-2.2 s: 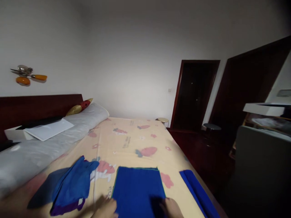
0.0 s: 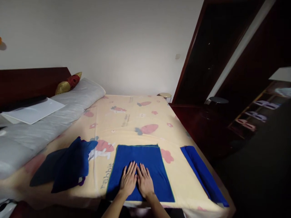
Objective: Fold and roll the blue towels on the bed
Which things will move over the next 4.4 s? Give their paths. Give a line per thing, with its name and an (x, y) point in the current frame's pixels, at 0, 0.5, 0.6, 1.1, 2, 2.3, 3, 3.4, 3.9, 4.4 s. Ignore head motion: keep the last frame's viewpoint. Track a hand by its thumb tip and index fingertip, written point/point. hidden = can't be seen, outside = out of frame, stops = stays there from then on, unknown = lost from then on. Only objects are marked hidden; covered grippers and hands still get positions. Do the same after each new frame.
left hand: (134, 175)/(137, 164) (128, 151)/(129, 144) (127, 150)/(127, 143) (137, 165)/(138, 155) (114, 203)/(119, 187) (109, 202)/(117, 185) (102, 195)/(108, 192) (102, 197)/(107, 193) (103, 188)/(107, 187) (104, 188)/(108, 185)
right hand: (137, 176)/(137, 166) (149, 153)/(150, 146) (152, 152)/(154, 145) (143, 167)/(144, 157) (171, 201)/(164, 193) (171, 199)/(164, 192) (176, 193)/(171, 193) (177, 200)/(173, 198) (176, 193)/(173, 191) (176, 191)/(171, 190)

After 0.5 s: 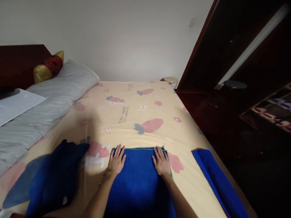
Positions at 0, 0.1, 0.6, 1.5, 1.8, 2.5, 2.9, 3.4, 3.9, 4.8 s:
left hand: (126, 156)/(126, 147) (124, 155)/(124, 146) (137, 174)/(138, 163) outside/(115, 203) outside/(113, 200) outside/(102, 213) outside/(101, 213) (95, 207)/(100, 204) (96, 209)/(102, 202) (106, 213)/(109, 199)
right hand: (151, 157)/(152, 148) (156, 155)/(157, 146) (144, 176)/(145, 164) outside/(171, 211) outside/(170, 209) (188, 217)/(180, 213) outside (187, 214)/(182, 210) (186, 209)/(179, 206) (188, 216)/(176, 201)

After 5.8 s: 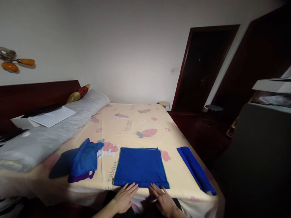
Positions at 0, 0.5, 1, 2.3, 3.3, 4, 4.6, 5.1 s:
left hand: (129, 203)/(140, 188) (116, 189)/(124, 182) (114, 184)/(120, 182) (120, 181)/(120, 176) (116, 184)/(123, 178) (115, 180)/(118, 175) (127, 194)/(133, 183) (116, 182)/(122, 176)
right hand: (161, 207)/(149, 187) (168, 190)/(162, 187) (171, 186)/(166, 185) (158, 199)/(150, 185) (167, 186)/(162, 185) (170, 185)/(165, 179) (161, 201)/(150, 185) (167, 187)/(163, 185)

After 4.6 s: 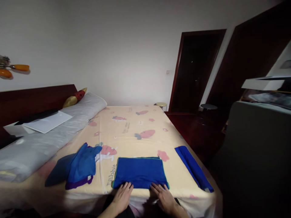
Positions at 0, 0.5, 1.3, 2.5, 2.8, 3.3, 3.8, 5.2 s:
blue towel with green trim: (140, 173) (141, 173) (141, 175) (141, 174) (141, 174) (141, 179) stops
left hand: (127, 198)/(133, 186) (115, 186)/(121, 179) (119, 184)/(127, 177) (114, 189)/(123, 181) (115, 184)/(122, 180) (118, 188)/(125, 179) (125, 197)/(137, 187) (139, 197)/(146, 187)
right hand: (161, 202)/(150, 186) (167, 187)/(163, 186) (166, 186)/(158, 179) (168, 191)/(159, 181) (171, 187)/(163, 181) (169, 186)/(163, 180) (160, 195)/(151, 186) (151, 197)/(144, 188)

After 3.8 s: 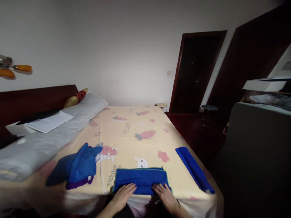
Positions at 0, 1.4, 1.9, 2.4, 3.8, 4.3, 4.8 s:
left hand: (125, 197)/(137, 188) (139, 198)/(146, 188) (119, 195)/(125, 185) (116, 189)/(121, 185) (117, 187)/(122, 182) (113, 181)/(121, 173) (124, 191)/(131, 180)
right hand: (160, 197)/(151, 187) (152, 198)/(144, 189) unknown

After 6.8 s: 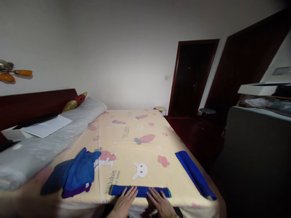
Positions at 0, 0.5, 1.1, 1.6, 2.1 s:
blue towel with green trim: (141, 192) (141, 191) (139, 191) (133, 173) (137, 173)
left hand: (125, 207)/(138, 190) (115, 200)/(123, 183) (111, 200)/(121, 184) (124, 192)/(126, 184) (131, 204)/(130, 182)
right hand: (160, 208)/(147, 192) (167, 198)/(158, 186) (169, 198)/(159, 188) (146, 159)/(141, 156) (136, 152)/(135, 148)

